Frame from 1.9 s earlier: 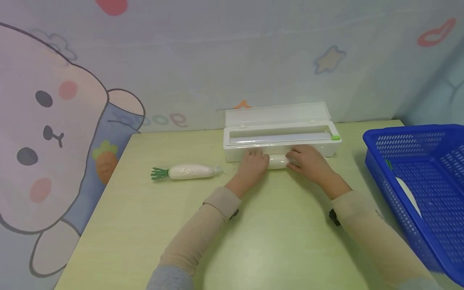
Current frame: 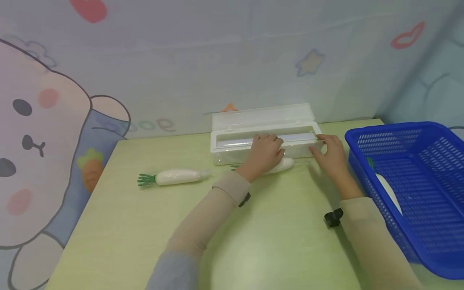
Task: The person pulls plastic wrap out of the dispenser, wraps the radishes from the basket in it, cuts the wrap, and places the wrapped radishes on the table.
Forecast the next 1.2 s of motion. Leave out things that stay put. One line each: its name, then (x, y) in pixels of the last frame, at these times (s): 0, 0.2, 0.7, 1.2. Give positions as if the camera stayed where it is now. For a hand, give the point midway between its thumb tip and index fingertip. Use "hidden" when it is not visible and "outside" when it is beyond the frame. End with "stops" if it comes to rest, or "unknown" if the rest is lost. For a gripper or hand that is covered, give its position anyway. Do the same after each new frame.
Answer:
left hand: (278, 147) (291, 140) (314, 139) (313, 141)

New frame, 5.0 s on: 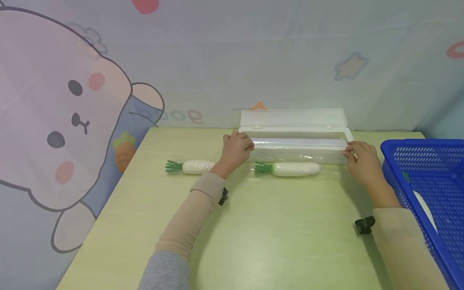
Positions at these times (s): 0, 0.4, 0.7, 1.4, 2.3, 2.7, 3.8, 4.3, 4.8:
white radish with green leaves: (291, 169) (291, 169) (291, 169) (292, 173) (293, 179) (293, 178) (293, 177) (287, 176) (272, 210)
sheet of clear plastic wrap: (297, 158) (297, 159) (298, 166) (297, 174) (296, 178) (296, 179) (294, 179) (289, 178) (273, 213)
left hand: (250, 148) (250, 151) (250, 158) (250, 175) (246, 176) (250, 168) (249, 176) (248, 157) (255, 164)
right hand: (338, 153) (339, 156) (340, 162) (335, 180) (330, 182) (331, 168) (319, 188) (311, 203) (286, 249)

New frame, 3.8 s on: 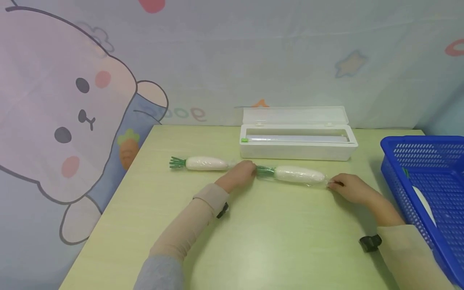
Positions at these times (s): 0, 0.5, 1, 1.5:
white radish with green leaves: (294, 174) (289, 172) (274, 205) (279, 200)
sheet of clear plastic wrap: (296, 176) (291, 174) (275, 208) (280, 202)
left hand: (252, 172) (251, 154) (257, 160) (249, 163)
right hand: (320, 184) (312, 197) (287, 243) (300, 222)

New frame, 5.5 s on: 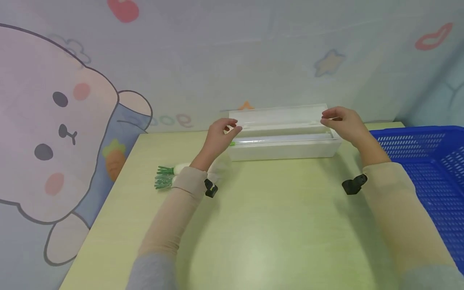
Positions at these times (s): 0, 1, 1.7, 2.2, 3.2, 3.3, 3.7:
sheet of clear plastic wrap: hidden (281, 141) (280, 136) (280, 135) (281, 132) stops
left hand: (238, 126) (239, 143) (237, 133) (237, 127) (235, 121) stops
right hand: (314, 119) (315, 139) (315, 129) (315, 124) (318, 118) (318, 117) (320, 114)

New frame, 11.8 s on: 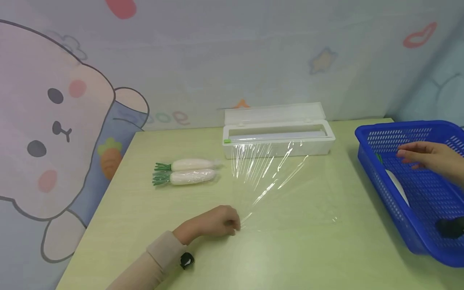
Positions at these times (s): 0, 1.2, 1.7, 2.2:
white radish with green leaves: (395, 184) hidden hidden (405, 104)

